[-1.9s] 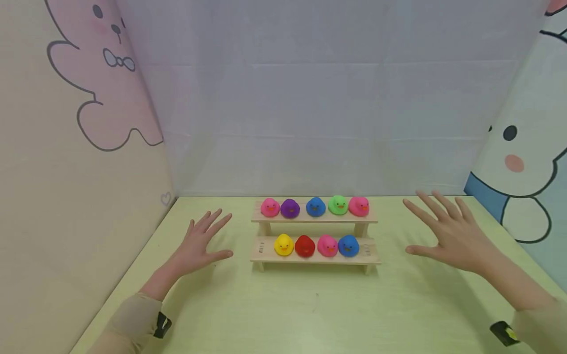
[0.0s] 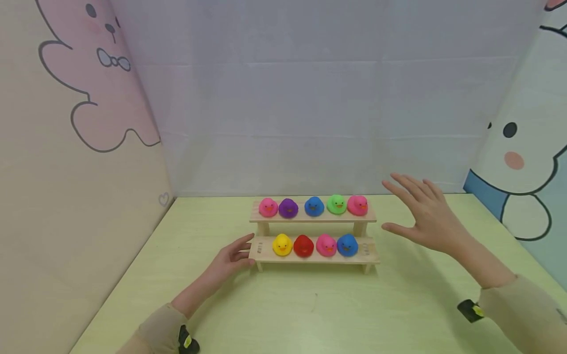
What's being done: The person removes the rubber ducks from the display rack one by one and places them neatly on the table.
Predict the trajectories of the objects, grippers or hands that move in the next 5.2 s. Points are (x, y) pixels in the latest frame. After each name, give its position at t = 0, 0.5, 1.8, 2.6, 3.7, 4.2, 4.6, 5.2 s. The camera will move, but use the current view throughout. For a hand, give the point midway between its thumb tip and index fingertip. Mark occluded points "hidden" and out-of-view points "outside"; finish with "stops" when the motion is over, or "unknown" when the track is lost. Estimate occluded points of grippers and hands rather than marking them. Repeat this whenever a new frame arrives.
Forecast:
pink rubber duck: (358, 206) (358, 206) (358, 205) (360, 205) (384, 198) (386, 214) (385, 222) (386, 222)
right hand: (383, 206) (376, 204) (361, 205) (362, 204) (383, 197) (387, 213) (387, 219) (386, 220)

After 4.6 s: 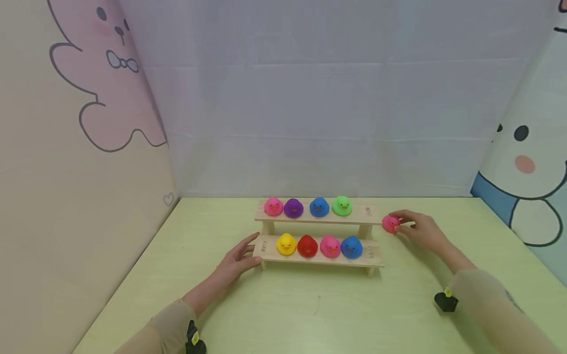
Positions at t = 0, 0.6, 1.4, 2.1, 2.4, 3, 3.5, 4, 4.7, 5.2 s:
right hand: (392, 222) (391, 222) (391, 223) (394, 207) (394, 198) (381, 185) (355, 192) (341, 204) stops

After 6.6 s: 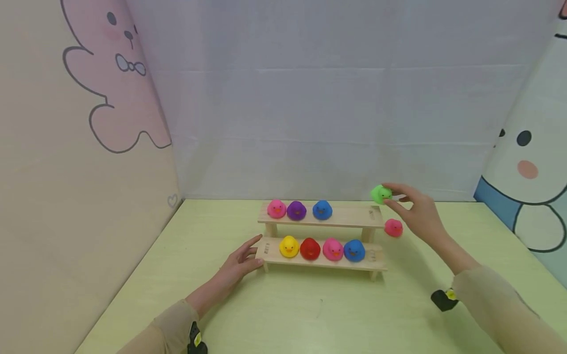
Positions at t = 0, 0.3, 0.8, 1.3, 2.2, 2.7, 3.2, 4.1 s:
green rubber duck: (381, 194) (398, 198) (412, 208) (416, 217) (416, 229) stops
right hand: (384, 194) (399, 197) (413, 209) (417, 217) (417, 227) (417, 228) (417, 228) (415, 208)

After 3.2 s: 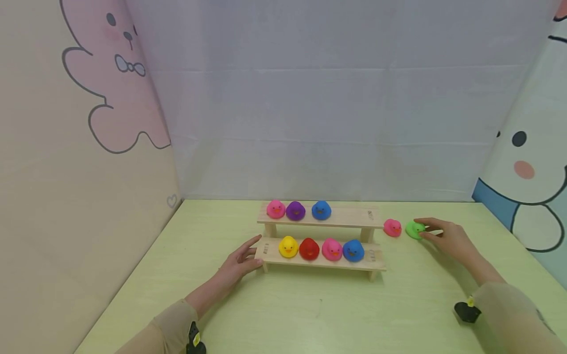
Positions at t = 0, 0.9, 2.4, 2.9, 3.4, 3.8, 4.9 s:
right hand: (415, 228) (414, 208) (351, 191) (329, 198) (317, 206) (316, 208) (323, 208)

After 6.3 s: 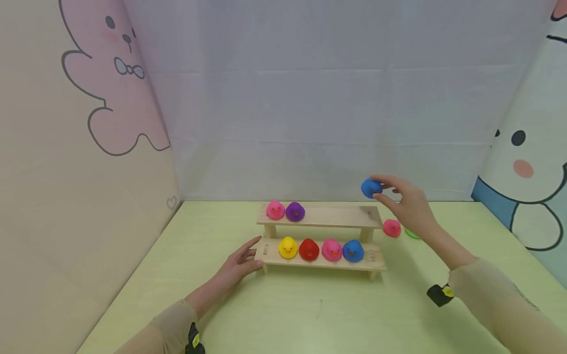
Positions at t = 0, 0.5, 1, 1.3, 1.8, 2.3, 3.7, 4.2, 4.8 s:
blue rubber duck: (372, 188) (394, 189) (413, 194) (421, 199) (431, 208) (439, 217) (439, 229) stops
right hand: (371, 187) (395, 188) (414, 193) (423, 197) (433, 207) (442, 214) (441, 227) stops

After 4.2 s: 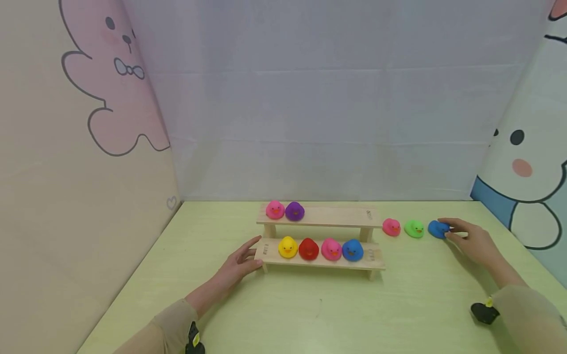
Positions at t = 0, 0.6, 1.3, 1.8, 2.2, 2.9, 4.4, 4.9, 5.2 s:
right hand: (440, 226) (440, 227) (440, 227) (439, 224) (438, 213) (412, 192) (313, 195) (299, 195) (294, 198)

